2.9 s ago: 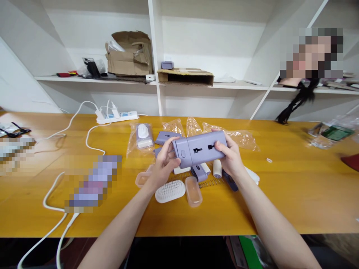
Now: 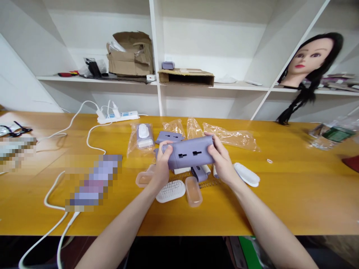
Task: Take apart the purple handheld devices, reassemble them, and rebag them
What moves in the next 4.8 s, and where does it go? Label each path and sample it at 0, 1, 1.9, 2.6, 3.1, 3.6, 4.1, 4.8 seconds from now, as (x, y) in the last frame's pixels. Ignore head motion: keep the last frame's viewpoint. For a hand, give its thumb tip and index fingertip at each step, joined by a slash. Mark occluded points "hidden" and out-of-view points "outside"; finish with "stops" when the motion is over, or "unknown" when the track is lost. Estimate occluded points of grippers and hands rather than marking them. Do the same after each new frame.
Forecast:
purple handheld device body: (188, 152) (196, 146) (165, 137) (167, 132) (183, 147) (182, 156) (182, 157) (182, 161)
white oval brush attachment: (171, 191) (171, 191) (165, 193) (168, 193) (196, 147) (194, 153) (194, 154) (194, 156)
right hand: (211, 143)/(205, 135) (216, 150)/(215, 125) (176, 195)/(169, 186) (179, 190)/(168, 188) (197, 153)/(201, 145) (192, 158)/(194, 152) (191, 159)/(195, 158) (192, 157)/(193, 144)

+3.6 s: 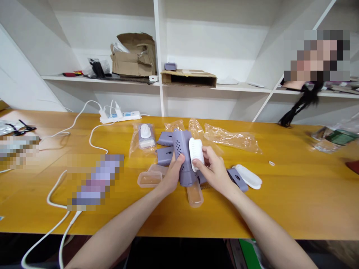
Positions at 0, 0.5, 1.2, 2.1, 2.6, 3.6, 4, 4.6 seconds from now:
purple handheld device body: (183, 157) (184, 158) (184, 162) (187, 164) (187, 165) (174, 151) (174, 152) (169, 148)
white oval brush attachment: (196, 154) (196, 155) (196, 157) (197, 159) (197, 157) (176, 141) (176, 141) (173, 141)
left hand: (183, 152)/(187, 147) (186, 155)/(187, 146) (184, 155)/(184, 146) (182, 153)/(190, 153) (181, 154)/(190, 153) (161, 140)/(178, 138) (162, 142)/(183, 143) (159, 139)/(173, 135)
right hand: (194, 159)/(195, 153) (193, 160)/(197, 159) (194, 158)/(195, 146) (195, 157)/(199, 141) (196, 157)/(198, 141) (202, 164)/(205, 167) (185, 168)/(192, 177) (206, 166)/(210, 169)

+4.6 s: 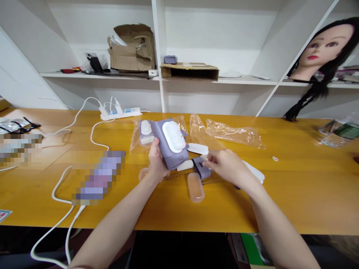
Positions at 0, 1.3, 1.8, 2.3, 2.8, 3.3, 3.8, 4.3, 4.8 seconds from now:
purple handheld device body: (170, 144) (184, 153) (183, 153) (183, 153) (183, 154) (181, 153) (183, 153) stops
white lint roller: hidden (206, 150) (200, 153) (201, 154) (200, 158) (198, 156) (199, 157) (200, 160) (198, 158)
left hand: (159, 135)/(174, 131) (194, 164)/(186, 137) (193, 166)/(187, 139) (192, 164)/(185, 138) (188, 159)/(184, 137) (190, 157)/(182, 136) (188, 157)/(184, 137) (189, 158)/(186, 139) (191, 159)/(185, 137)
right hand: (207, 162)/(211, 165) (204, 165)/(209, 133) (198, 170)/(201, 137) (200, 164)/(202, 140) (201, 158)/(201, 140) (198, 161)/(201, 145) (197, 160)/(201, 146) (198, 162)/(206, 145) (198, 160)/(206, 139)

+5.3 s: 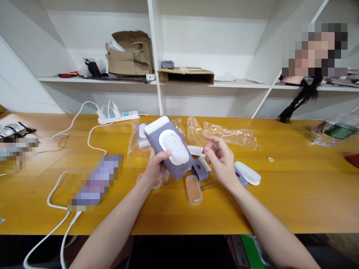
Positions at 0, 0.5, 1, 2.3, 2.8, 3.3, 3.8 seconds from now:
purple handheld device body: (170, 149) (168, 152) (168, 151) (173, 183) (174, 183) (174, 149) (183, 149)
white oval brush attachment: (173, 146) (166, 143) (166, 144) (177, 179) (177, 179) (174, 143) (185, 144)
white lint roller: (156, 125) (168, 127) (167, 126) (202, 157) (200, 159) (166, 126) (178, 123)
clear plastic cap: (194, 190) (194, 190) (193, 191) (203, 155) (200, 157) (164, 126) (176, 123)
left hand: (171, 151)/(172, 137) (161, 138)/(176, 134) (155, 134)/(176, 134) (178, 156)/(198, 172) (177, 155)/(197, 169) (160, 138)/(176, 136) (170, 141)/(174, 133)
right hand: (205, 147)/(205, 139) (210, 158)/(207, 158) (197, 197)/(192, 193) (211, 174)/(202, 140) (205, 175)/(194, 146) (190, 158)/(186, 145) (185, 175)/(184, 144)

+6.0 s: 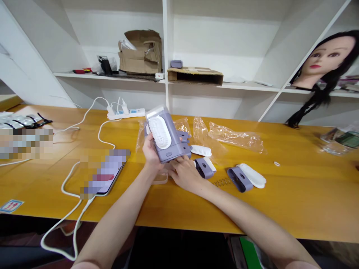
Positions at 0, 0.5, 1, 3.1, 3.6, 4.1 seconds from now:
purple handheld device body: (164, 135) (177, 141) (191, 166) (172, 140) (176, 142) (185, 153)
white oval brush attachment: (160, 132) (173, 138) (194, 164) (170, 136) (174, 137) (183, 150)
white lint roller: (155, 112) (177, 113) (207, 144) (168, 117) (173, 118) (194, 126)
clear plastic cap: (155, 111) (177, 113) (207, 144) (168, 116) (173, 117) (194, 126)
clear plastic cap: (164, 165) (199, 143) (211, 135) (185, 186) stops
clear plastic bag: (204, 134) (204, 134) (204, 134) (207, 134) (213, 136) (220, 132)
left hand: (156, 131)/(166, 124) (167, 135)/(180, 134) (192, 155)/(197, 150) (165, 135)/(174, 129) (168, 137)/(178, 132) (179, 145)/(185, 143)
right hand: (168, 169)/(171, 166) (201, 143)/(203, 143) (214, 142)/(211, 131) (220, 152)/(217, 152) (232, 134)/(224, 134) (227, 132)/(220, 132)

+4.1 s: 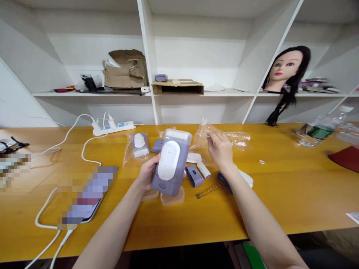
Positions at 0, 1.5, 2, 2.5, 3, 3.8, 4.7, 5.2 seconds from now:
purple handheld device body: (171, 163) (179, 174) (179, 180) (178, 168) (175, 162) (178, 163) (190, 164) (191, 153)
white oval brush attachment: (169, 160) (184, 170) (186, 176) (181, 165) (176, 158) (181, 160) (194, 160) (194, 148)
white lint roller: (178, 135) (190, 149) (189, 147) (189, 143) (182, 138) (186, 138) (195, 133) (201, 130)
clear plastic cap: (178, 134) (190, 149) (189, 146) (189, 143) (182, 137) (186, 137) (195, 133) (201, 130)
clear plastic bag: (203, 138) (214, 125) (192, 126) (178, 126) (183, 123) (187, 117) (197, 129) (200, 119)
left hand: (164, 156)/(171, 152) (177, 165)/(170, 155) (179, 170)/(179, 154) (173, 163)/(178, 151) (171, 157)/(172, 145) (174, 159)/(173, 146) (184, 162)/(184, 154) (188, 170)/(177, 148)
right hand: (210, 137)/(204, 138) (194, 148)/(193, 153) (189, 154)/(185, 157) (200, 136)/(194, 138) (185, 149)/(185, 142) (197, 150)/(190, 150) (200, 141)/(204, 142) (202, 138)/(198, 139)

